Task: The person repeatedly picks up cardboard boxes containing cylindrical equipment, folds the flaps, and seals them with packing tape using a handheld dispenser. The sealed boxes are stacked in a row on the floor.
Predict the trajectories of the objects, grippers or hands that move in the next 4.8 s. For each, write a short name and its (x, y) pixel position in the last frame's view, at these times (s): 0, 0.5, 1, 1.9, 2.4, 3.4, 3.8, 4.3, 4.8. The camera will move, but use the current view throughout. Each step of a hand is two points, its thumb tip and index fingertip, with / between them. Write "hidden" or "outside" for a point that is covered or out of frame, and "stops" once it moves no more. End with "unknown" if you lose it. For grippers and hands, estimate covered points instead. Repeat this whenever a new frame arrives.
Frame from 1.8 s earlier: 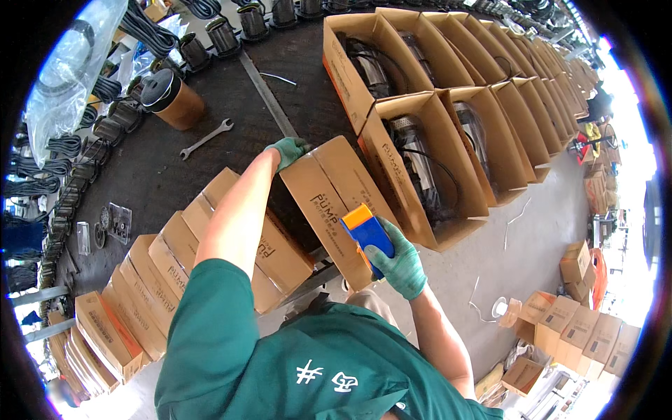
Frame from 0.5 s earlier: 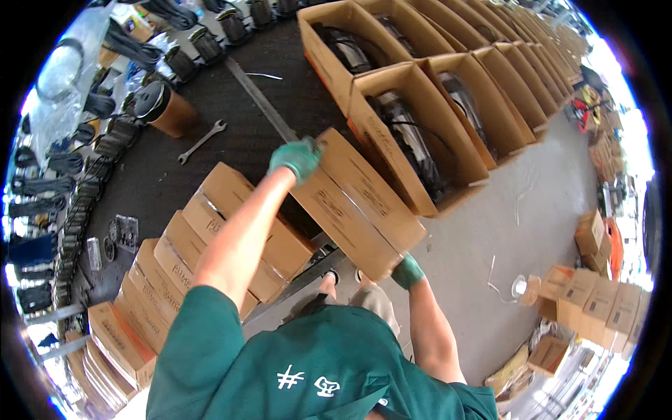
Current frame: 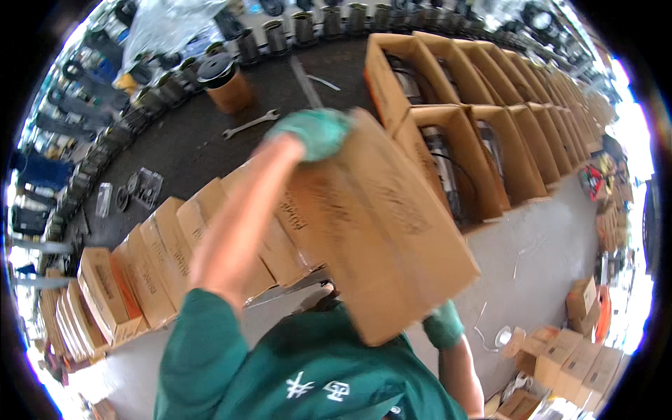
blue and orange tape dispenser: hidden (480, 267) (473, 248) (443, 216) (492, 169) (441, 175) (445, 191) (433, 211) (429, 209)
cardboard pump box: (376, 226) (249, 238) (241, 198) stops
cardboard pump box: (452, 166) (452, 166) (446, 173) (455, 186) (450, 186) (437, 197) (431, 195) (437, 182) (415, 188)
left hand: (352, 127)/(340, 130) (223, 144)/(211, 140) (383, 143)/(377, 148) (404, 189)/(384, 181) (395, 174)/(387, 155) (394, 157)/(384, 139) (394, 160)/(393, 143) (396, 149)/(393, 143) (409, 184)/(410, 189)
right hand: (418, 303)/(409, 294) (475, 292)/(495, 256) (472, 265)/(477, 234) (450, 231)/(443, 204) (502, 177)/(494, 155) (439, 191)/(437, 180) (456, 199)/(454, 174) (435, 222)/(439, 202) (432, 219)/(436, 202)

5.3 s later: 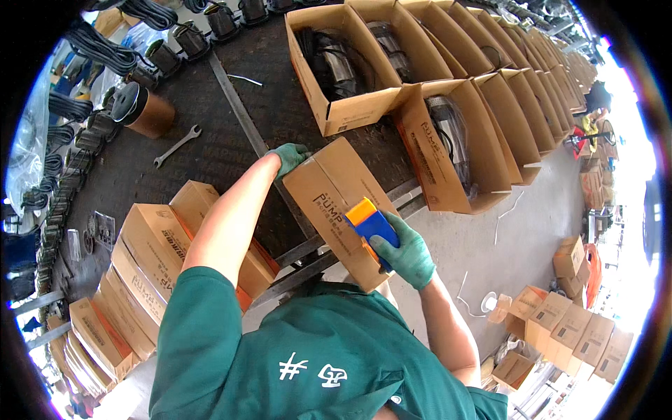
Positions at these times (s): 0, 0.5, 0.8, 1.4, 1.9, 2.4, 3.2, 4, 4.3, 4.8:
blue and orange tape dispenser: (372, 229) (416, 300) (403, 278) (378, 235) (428, 253) (426, 241) (369, 215) (364, 225) (395, 188) (400, 188)
cardboard pump box: (341, 210) (359, 212) (349, 204) (314, 219) (286, 208) stops
cardboard pump box: (339, 65) (339, 65) (339, 65) (339, 65) (347, 65) (366, 162) (359, 180) (359, 178) (354, 179) (346, 181)
left hand: (306, 157)/(308, 152) (398, 264)/(417, 240) (406, 268)/(425, 248) (299, 181)/(289, 178) (344, 109)/(327, 105) (381, 236)/(370, 234) (323, 125)/(305, 143) (322, 132)/(299, 131) (328, 131)/(306, 136) (339, 162)/(333, 135)
right hand: (372, 240)/(380, 214) (417, 311)/(425, 290) (390, 277)/(395, 263) (365, 261)/(365, 243) (420, 273)/(418, 257) (424, 266)/(437, 222) (372, 240)/(378, 198) (366, 252)/(374, 207) (395, 202)/(407, 168) (406, 197)/(408, 166)

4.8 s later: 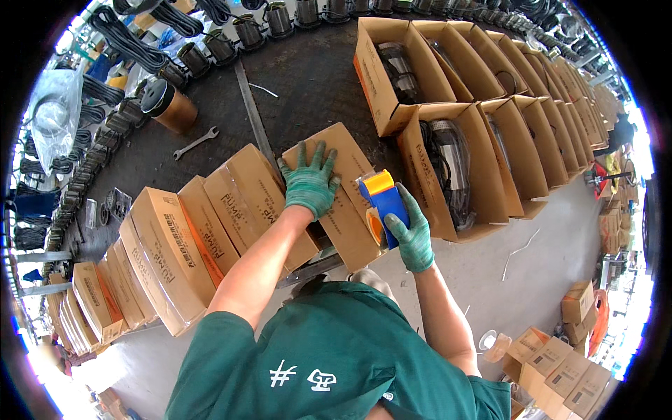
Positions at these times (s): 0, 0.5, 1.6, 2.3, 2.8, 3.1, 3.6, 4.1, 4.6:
blue and orange tape dispenser: (383, 207) (372, 221) (388, 251) (385, 262) (398, 263) (407, 263) (427, 264) (482, 246) (466, 236)
cardboard pump box: (338, 195) (338, 196) (342, 193) (343, 194) (368, 231) (372, 229) (248, 236) (249, 223) (249, 223)
cardboard pump box: (452, 170) (452, 170) (452, 170) (452, 170) (452, 170) (452, 170) (452, 170) (446, 168) (416, 187)
left hand: (334, 176)/(332, 150) (328, 163)/(325, 146) (303, 143)/(301, 137) (386, 243)/(410, 215) (353, 162)/(338, 160) (342, 131)/(333, 131) (219, 145)/(214, 143) (410, 137)/(384, 133) (362, 215)/(358, 212)
right hand: (386, 216)/(396, 186) (372, 237)/(384, 204) (390, 262)/(398, 235) (376, 272)/(373, 266) (394, 278)/(390, 268) (405, 297)/(405, 277) (419, 289)/(439, 255) (478, 264)/(487, 239) (471, 257)/(467, 221)

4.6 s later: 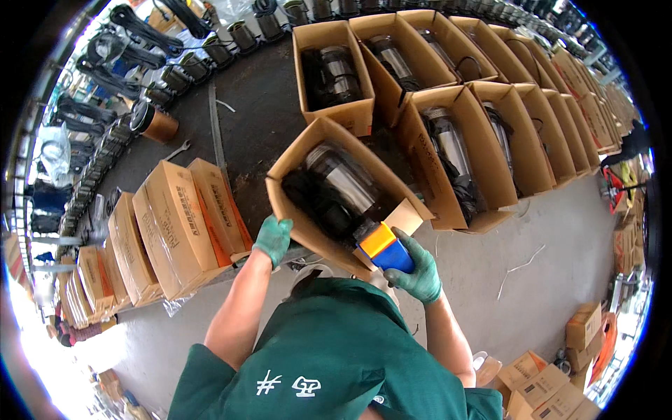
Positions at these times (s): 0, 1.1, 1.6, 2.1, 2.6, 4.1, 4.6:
blue and orange tape dispenser: (385, 250) (382, 192) (316, 167) (336, 159) (336, 162) (325, 201) (327, 203)
cardboard pump box: (341, 194) (323, 204) (314, 210) (308, 201) (306, 199) (284, 196) (268, 190)
left hand: (290, 221)/(291, 219) (293, 189)/(287, 165) (278, 176)/(274, 166) (274, 157)/(288, 158) (276, 155)/(286, 163) (296, 153)/(295, 150) (313, 171)/(324, 188)
right hand: (384, 275)/(393, 233) (390, 214)/(395, 172) (316, 161)/(319, 149) (340, 144)/(336, 138) (343, 140)/(327, 146) (322, 215)/(337, 188) (323, 217)/(338, 189)

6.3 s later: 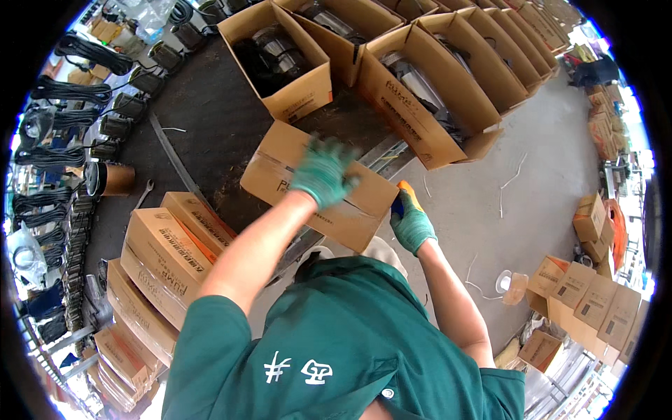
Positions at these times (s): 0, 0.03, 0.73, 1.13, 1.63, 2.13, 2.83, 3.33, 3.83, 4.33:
blue and orange tape dispenser: (403, 197) (402, 195) (395, 206) (412, 207) (422, 188) (419, 199) (414, 206) (330, 175) (341, 164) (345, 127)
cardboard pump box: (320, 186) (319, 186) (257, 206) stops
cardboard pump box: (277, 59) (277, 59) (275, 60) (290, 82) (312, 137) (317, 137) (318, 136) (323, 137) (329, 136) (324, 141)
left hand: (353, 178)/(352, 152) (344, 171)/(342, 147) (282, 110)/(272, 83) (323, 138)/(301, 140) (354, 176)/(350, 160) (336, 190)/(350, 169) (320, 188)/(336, 172) (275, 106)/(274, 103) (302, 96)/(291, 101) (277, 109)/(270, 91)
right hand: (396, 206)/(400, 185) (392, 205)/(396, 185) (396, 226)/(391, 214) (416, 224)/(418, 191) (440, 201)/(429, 166) (431, 218)/(432, 179) (425, 228)/(423, 190) (333, 195)/(339, 157) (347, 179)/(355, 145) (350, 118)/(354, 106)

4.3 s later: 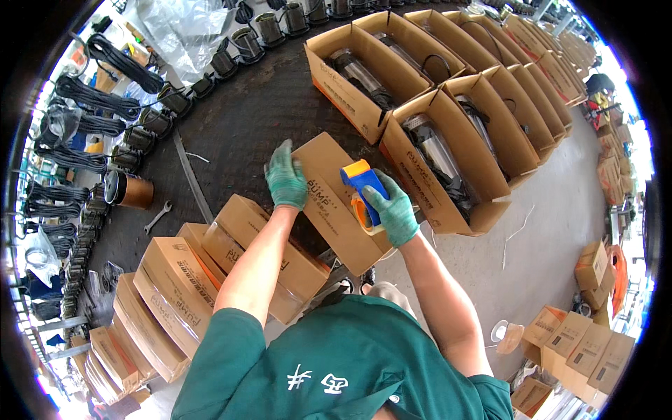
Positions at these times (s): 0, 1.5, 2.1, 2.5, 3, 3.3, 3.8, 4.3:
blue and orange tape dispenser: (364, 192) (359, 220) (417, 288) (404, 269) (395, 237) (430, 268) (484, 217) (450, 214)
cardboard pump box: (342, 202) (326, 197) (340, 201) (338, 197) (322, 227) (321, 224) (329, 202) (329, 202)
cardboard pump box: (443, 160) (443, 160) (443, 160) (443, 160) (443, 160) (443, 160) (438, 163) (434, 180)
left hand: (301, 160)/(296, 142) (300, 140)/(297, 136) (382, 241)/(398, 211) (395, 249)/(413, 221) (319, 168)/(316, 159) (323, 157)/(311, 152) (370, 151)/(368, 147) (353, 190)/(333, 177)
right hand: (370, 186)/(375, 171) (357, 227)/(368, 205) (416, 303)/(425, 278) (393, 278)/(397, 262) (371, 258)/(382, 237) (427, 283)/(442, 256) (485, 233)/(487, 203) (457, 236)/(450, 197)

